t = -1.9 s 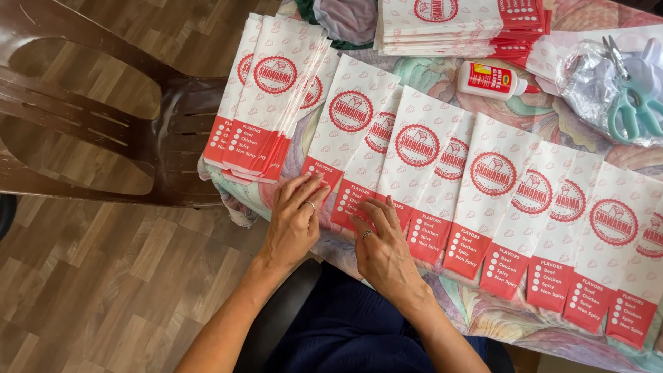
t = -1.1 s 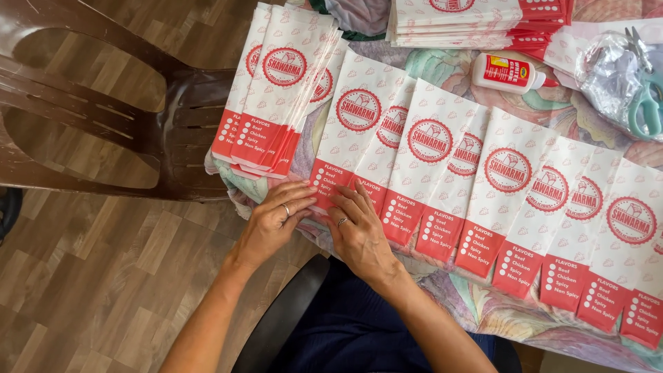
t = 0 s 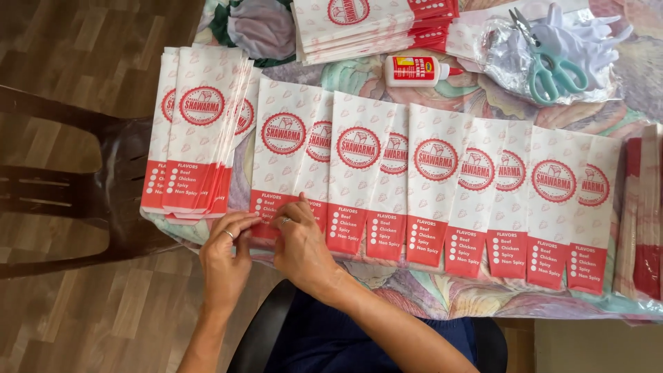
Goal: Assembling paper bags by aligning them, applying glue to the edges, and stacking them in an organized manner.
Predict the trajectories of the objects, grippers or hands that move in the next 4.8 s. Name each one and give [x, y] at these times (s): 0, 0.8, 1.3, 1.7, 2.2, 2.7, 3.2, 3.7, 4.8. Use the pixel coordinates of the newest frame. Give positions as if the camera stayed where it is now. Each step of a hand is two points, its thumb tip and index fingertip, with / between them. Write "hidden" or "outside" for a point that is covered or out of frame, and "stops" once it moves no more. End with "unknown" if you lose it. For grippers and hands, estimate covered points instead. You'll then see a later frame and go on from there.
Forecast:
white glue bottle with red tip: [417, 70] [540, 99] outside [645, 327] [653, 331] outside outside outside [638, 338]
left hand: [249, 228]/[260, 219] [441, 230]/[446, 214] [585, 273]/[573, 279] [562, 290]/[571, 276] [554, 288]/[569, 279] [565, 285]/[568, 275] [551, 274]/[572, 273] [557, 269]/[577, 265] [527, 284]/[537, 266]
right hand: [279, 236]/[271, 230] [512, 115]/[534, 92] outside [626, 327]/[650, 331] [635, 329]/[661, 333] [651, 339]/outside [652, 334]/outside outside [623, 339]/[643, 342]

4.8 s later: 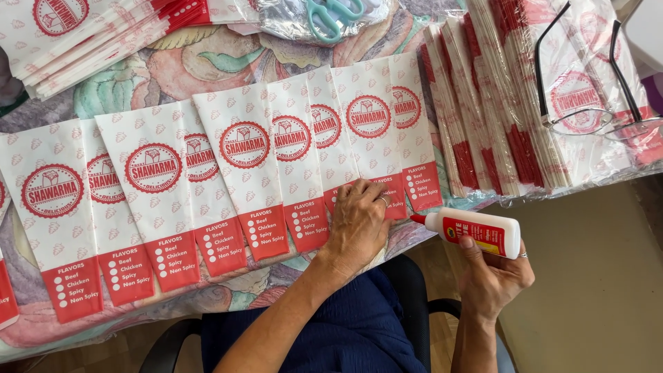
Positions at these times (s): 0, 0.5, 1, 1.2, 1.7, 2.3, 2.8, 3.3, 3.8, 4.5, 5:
white glue bottle with red tip: [473, 231] [433, 230] [465, 230] [435, 232] [401, 234] [398, 233] [424, 234] [383, 237] [380, 236] [388, 234] [359, 239]
left hand: [390, 220]/[390, 200] [375, 207]/[388, 198] [360, 205]/[361, 195] [350, 232]/[348, 211] [361, 240]/[347, 210] [338, 218]/[349, 210] [313, 225]/[311, 212] [313, 237]/[310, 221] [315, 246]/[310, 211] [313, 241]/[309, 218] [294, 231]/[308, 216]
right hand: [463, 237]/[482, 231] [422, 238]/[443, 229] [459, 238]/[474, 233] [425, 241]/[447, 228] [388, 244]/[410, 232] [388, 243]/[407, 231] [415, 245]/[435, 231] [372, 250]/[391, 230] [370, 249]/[389, 229] [380, 247]/[401, 226] [351, 251]/[368, 230]

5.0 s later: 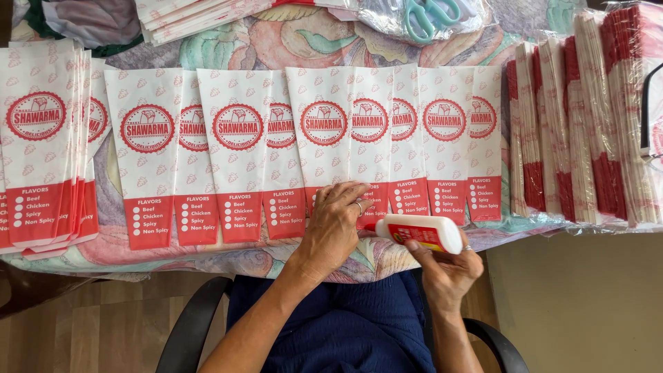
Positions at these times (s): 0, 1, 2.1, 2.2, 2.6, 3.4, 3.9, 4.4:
white glue bottle with red tip: [420, 232] [364, 232] [409, 233] [397, 233] [325, 232] [319, 231] [362, 227] [267, 230]
left hand: [353, 213]/[369, 201] [320, 240]/[325, 213] [305, 214]/[319, 202] [289, 214]/[291, 201] [278, 242]/[280, 217] [266, 228]/[281, 215] [247, 220]/[260, 214] [226, 255]/[230, 229]
right hand: [410, 243]/[430, 226] [355, 244]/[378, 242] [400, 242]/[415, 238] [389, 244]/[408, 228] [314, 245]/[336, 237] [309, 244]/[332, 241] [353, 240]/[372, 216] [267, 247]/[278, 225]

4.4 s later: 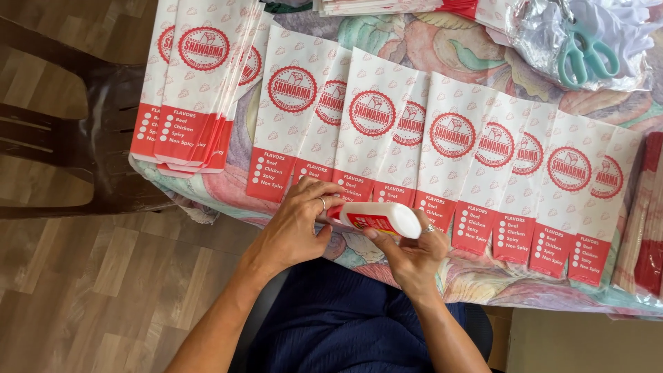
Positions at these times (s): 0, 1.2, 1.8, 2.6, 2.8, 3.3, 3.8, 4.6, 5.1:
white glue bottle with red tip: [378, 218] [423, 228] [332, 199] [340, 199] [360, 204] [325, 188] [313, 182] [319, 188] [479, 45]
left hand: [329, 228]/[342, 205] [314, 200]/[334, 198] [293, 218]/[300, 201] [292, 204]/[304, 195] [289, 205]/[304, 194] [260, 192]/[260, 182] [258, 203]/[261, 184] [243, 192]/[260, 183] [247, 192]/[266, 177]
right hand: [373, 233]/[392, 217] [413, 237]/[429, 230] [357, 223]/[374, 202] [336, 215]/[353, 196] [357, 221]/[374, 199] [325, 206]/[341, 184] [308, 203]/[321, 183] [311, 208]/[328, 189] [478, 49]/[504, 14]

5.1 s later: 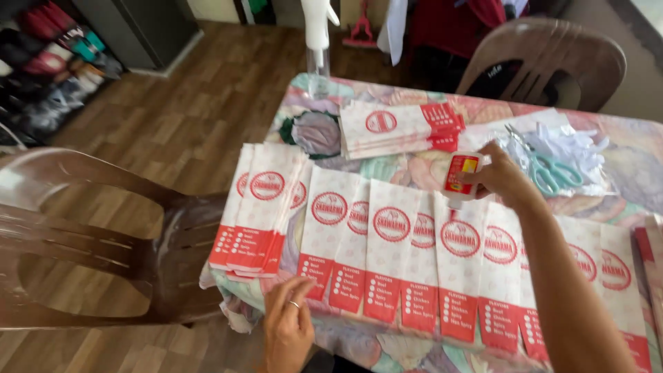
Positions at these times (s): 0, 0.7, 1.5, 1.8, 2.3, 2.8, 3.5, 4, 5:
white glue bottle with red tip: [462, 176] [441, 175] stops
red and white shawarma paper bag: [622, 300] [622, 300] [622, 300] [622, 300] [624, 304] [622, 303] [633, 307] stops
red and white shawarma paper bag: [582, 275] [582, 275] [582, 275] [582, 275] [582, 275] [582, 275] [582, 275] [592, 294] [589, 297]
left hand: [298, 294]/[312, 281] [502, 329]/[508, 322] outside/[637, 371] outside outside outside/[612, 371] outside/[623, 365] outside/[600, 370] [574, 368]/[570, 372]
right hand: [461, 180]/[475, 157] [501, 224]/[501, 203] outside outside outside [649, 372]/outside outside outside/[626, 371] outside

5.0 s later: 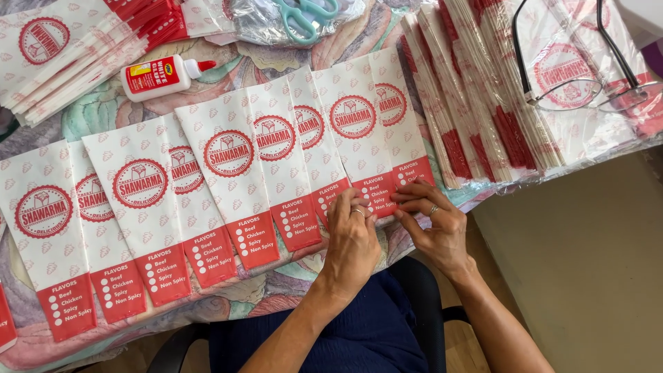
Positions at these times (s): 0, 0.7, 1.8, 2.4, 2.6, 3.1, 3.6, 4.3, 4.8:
left hand: [372, 215]/[369, 221] [371, 214]/[368, 208] [334, 241]/[332, 238] [333, 232]/[329, 238] [332, 230]/[324, 227] [345, 224]/[333, 220] [308, 255]/[312, 251] [291, 253]/[286, 248] [294, 243]/[289, 249]
right hand: [392, 208]/[397, 209] [389, 202]/[390, 198] [367, 235]/[359, 229] [348, 223]/[357, 227] [339, 222]/[347, 214] [347, 219]/[351, 213] [362, 223]/[353, 216] [320, 247]/[313, 245] [307, 236]/[312, 241]

